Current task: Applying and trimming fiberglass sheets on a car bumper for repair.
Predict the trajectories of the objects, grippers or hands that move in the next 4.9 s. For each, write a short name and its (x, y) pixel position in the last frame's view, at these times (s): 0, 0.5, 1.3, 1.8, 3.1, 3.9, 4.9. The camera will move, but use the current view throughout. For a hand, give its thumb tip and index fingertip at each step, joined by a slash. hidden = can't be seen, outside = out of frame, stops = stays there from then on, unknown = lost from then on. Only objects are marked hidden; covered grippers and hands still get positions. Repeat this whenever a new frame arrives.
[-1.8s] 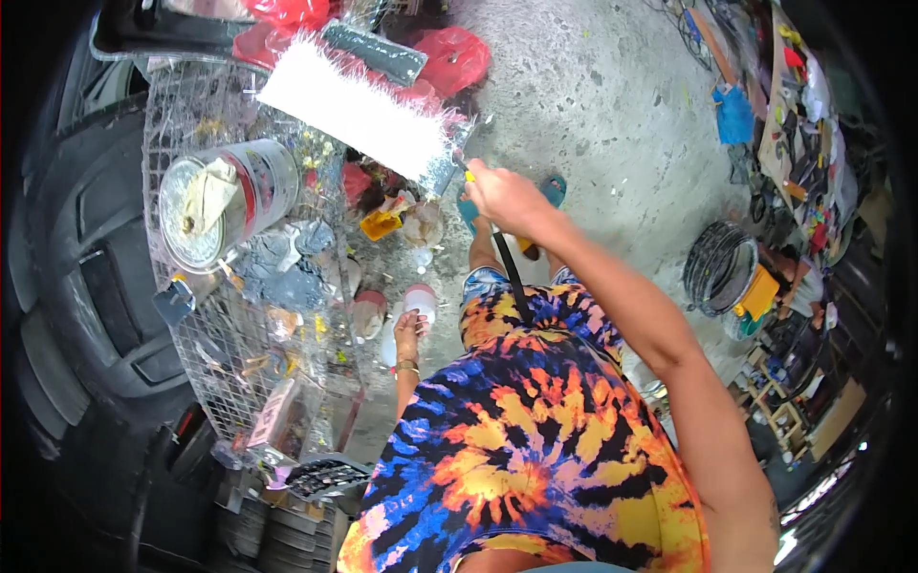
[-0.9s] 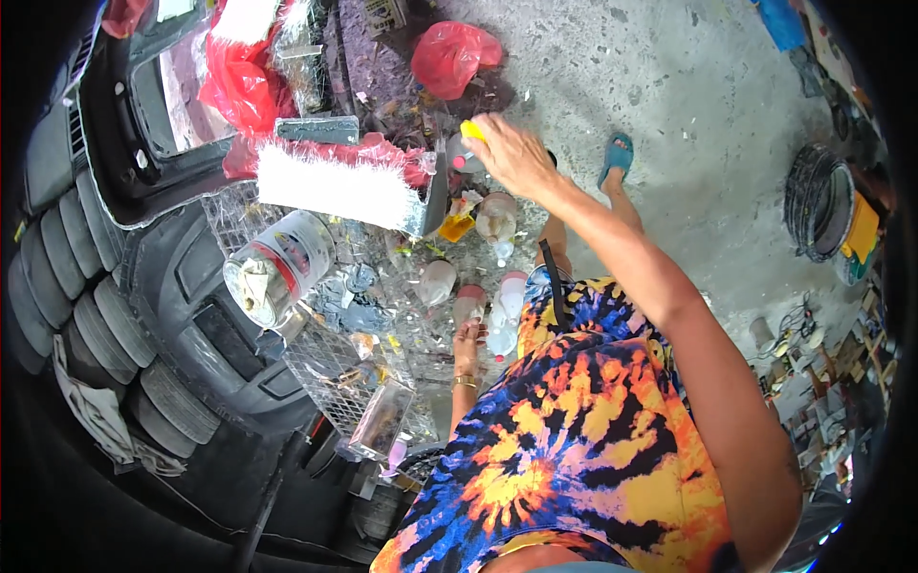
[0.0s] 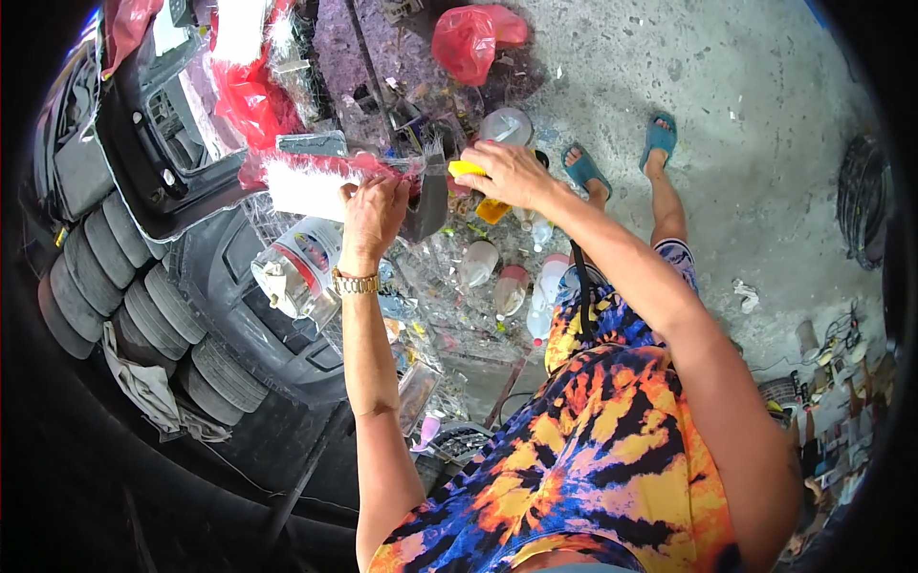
yellow utility knife: (463, 169) (496, 116) (445, 189) (402, 212) (448, 204) (460, 172) (418, 28)
left hand: (402, 185)/(397, 193) (391, 172)/(385, 173) (383, 270)/(385, 269) (456, 329)/(455, 329) (479, 339)/(482, 337) (502, 325)/(510, 323) (593, 307)/(602, 303)
right hand: (460, 178)/(470, 161) (491, 122)/(501, 121) (444, 178)/(444, 193) (417, 197)/(421, 217) (443, 188)/(436, 209) (472, 159)/(476, 150) (427, 44)/(428, 32)

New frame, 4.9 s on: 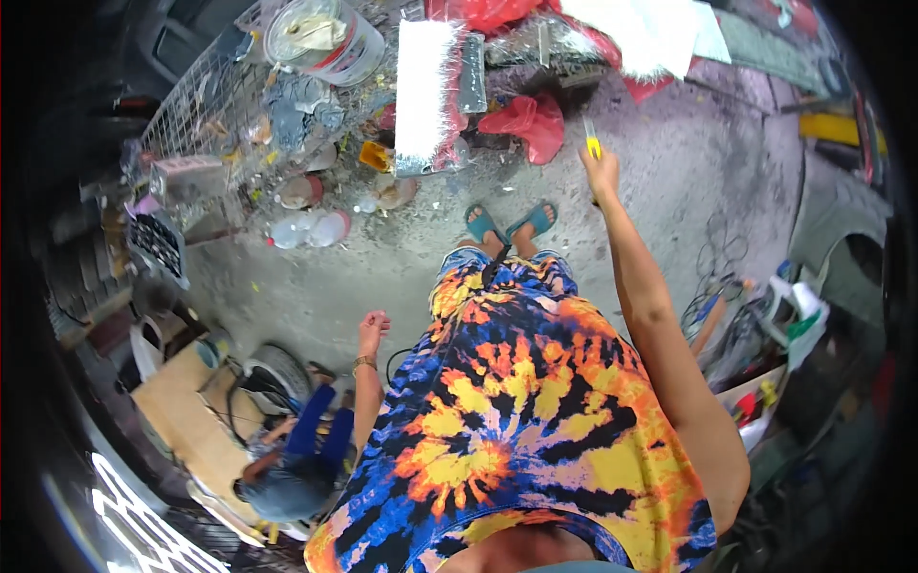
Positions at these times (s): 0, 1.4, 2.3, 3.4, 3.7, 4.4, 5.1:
yellow utility knife: (594, 148) (490, 130) (493, 144) (572, 135) (491, 154) (472, 156) (651, 155)
left hand: (382, 310)/(385, 312) (462, 189)/(464, 191) (505, 194)/(507, 197) (452, 178)/(446, 182) (451, 182)/(449, 186) (482, 253)/(480, 256) (536, 202)/(530, 177)
right hand: (580, 153)/(588, 151) (490, 162)/(475, 158) (503, 152)/(502, 144) (577, 143)/(569, 133) (504, 157)/(500, 148) (485, 164)/(478, 149) (647, 167)/(648, 153)

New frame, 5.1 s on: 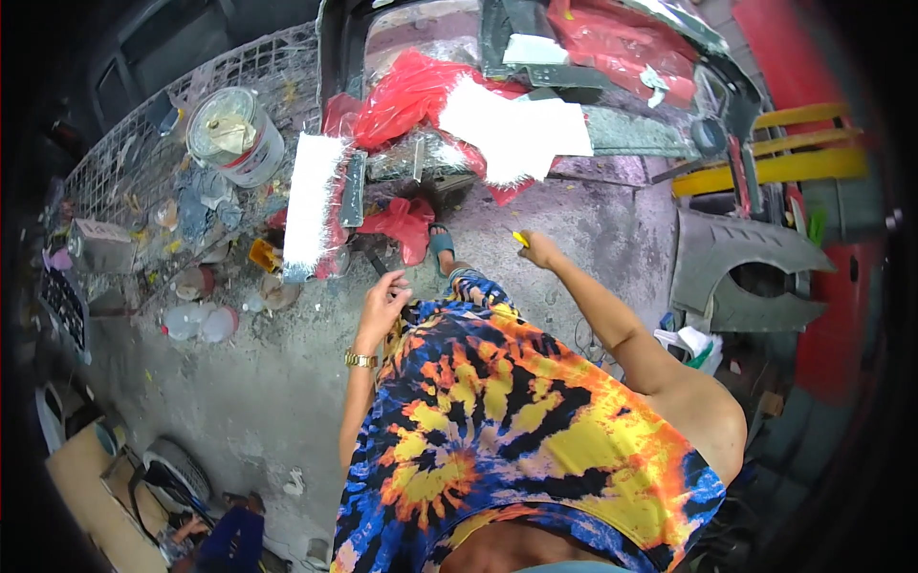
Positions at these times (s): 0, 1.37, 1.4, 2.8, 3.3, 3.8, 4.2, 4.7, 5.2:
yellow utility knife: (521, 239) (524, 238) (530, 239) (340, 355) (257, 243) (170, 31) (403, 62) (530, 122) (534, 149)
red plastic bag: (402, 226) (431, 208) (433, 207) (321, 429) (238, 284) (193, 49) (185, 133) (200, 134) (200, 134)
small white fiberglass patch: hidden hidden hidden hidden hidden hidden hidden (527, 168) (502, 168)
left hand: (411, 293)/(405, 271) (410, 212)/(413, 215) (409, 206)/(412, 209) (281, 505)/(274, 479) unknown
right hand: (517, 251)/(518, 238) (529, 254)/(532, 254) (534, 253)/(538, 254) (353, 347)/(335, 347) unknown

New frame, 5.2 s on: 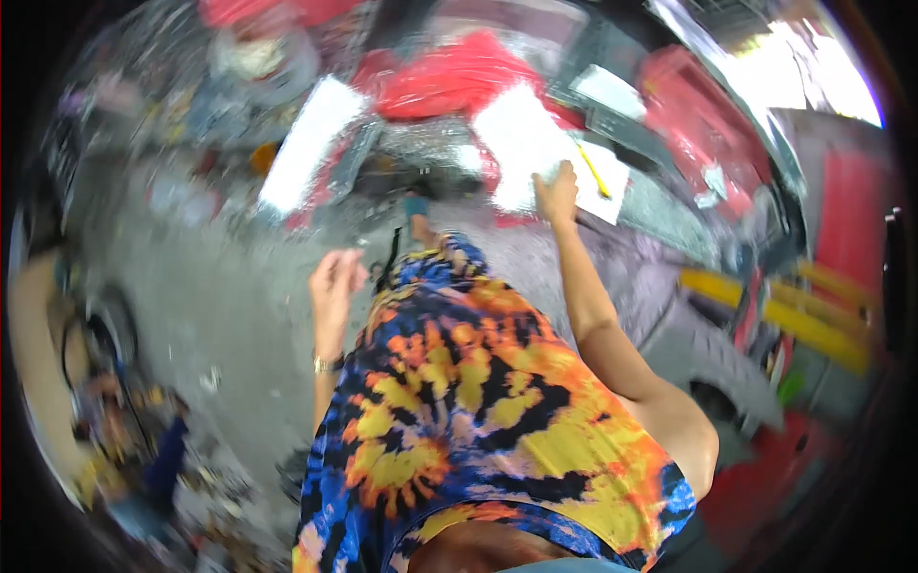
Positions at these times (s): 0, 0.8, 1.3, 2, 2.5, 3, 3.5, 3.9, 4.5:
small white fiberglass patch: (534, 189) (378, 221) (335, 252) (340, 253) (412, 230) (490, 212) (518, 207) stops
thin tuft of fiberglass strands: hidden hidden hidden hidden hidden hidden hidden (457, 167) (358, 230)
left hand: (351, 254)/(362, 256) (340, 230)/(348, 216) (318, 250)/(327, 251) (323, 263)/(323, 258) (395, 225)/(394, 227) (452, 201)/(454, 201) (386, 245)/(390, 244) (414, 230)/(419, 228) (350, 230)/(358, 214)
right hand: (549, 178)/(570, 165) (391, 210)/(391, 210) (342, 252)/(354, 249) (395, 231)/(409, 235) (543, 200)/(542, 197) (497, 195)/(497, 191) (431, 202)/(445, 182) (466, 182)/(473, 179) (367, 233)/(363, 223)

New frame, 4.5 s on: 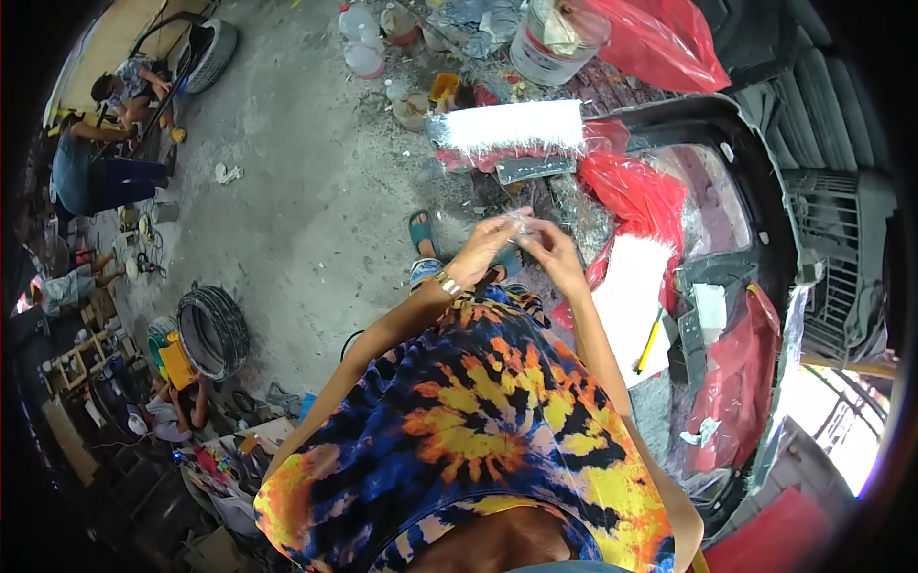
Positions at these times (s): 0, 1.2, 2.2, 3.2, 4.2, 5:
small white fiberglass patch: (614, 322) (614, 322) (614, 322) (614, 322) (568, 292) (377, 124)
thin tuft of fiberglass strands: (521, 228) (448, 147) (444, 134) (380, 100) stops
left hand: (519, 223)/(530, 218) (417, 134)/(413, 130) (437, 134)/(433, 132) (375, 108)/(385, 88) (500, 227)/(513, 214) (364, 109)/(370, 117)
right hand: (524, 237)/(526, 228) (446, 140)/(450, 147) (454, 127)/(455, 121) (531, 252)/(536, 243) (610, 286)/(613, 288) (389, 114)/(400, 111)

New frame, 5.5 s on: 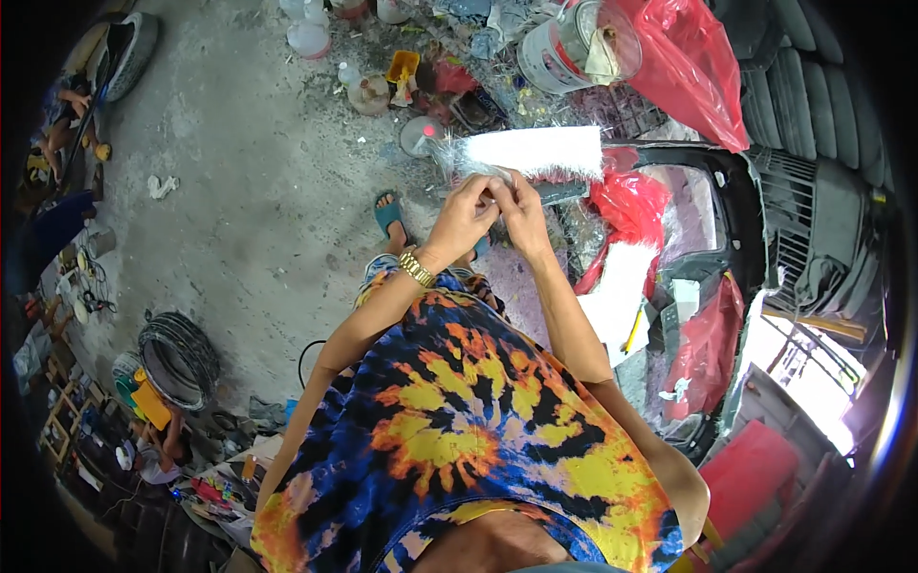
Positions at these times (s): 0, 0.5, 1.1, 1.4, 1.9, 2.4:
small white fiberglass patch: (491, 179) (458, 165) (458, 161) (452, 163) (471, 159) (470, 137)
left hand: (491, 197)/(488, 186) (449, 158)/(442, 166) (447, 153)/(439, 158) (439, 153)/(429, 154) (454, 166)/(457, 148) (448, 163)/(452, 121)
right hand: (497, 179)/(492, 176) (471, 148)/(476, 152) (476, 143)/(487, 135) (463, 159)/(467, 145) (529, 154)/(527, 145) (537, 281)/(536, 276)

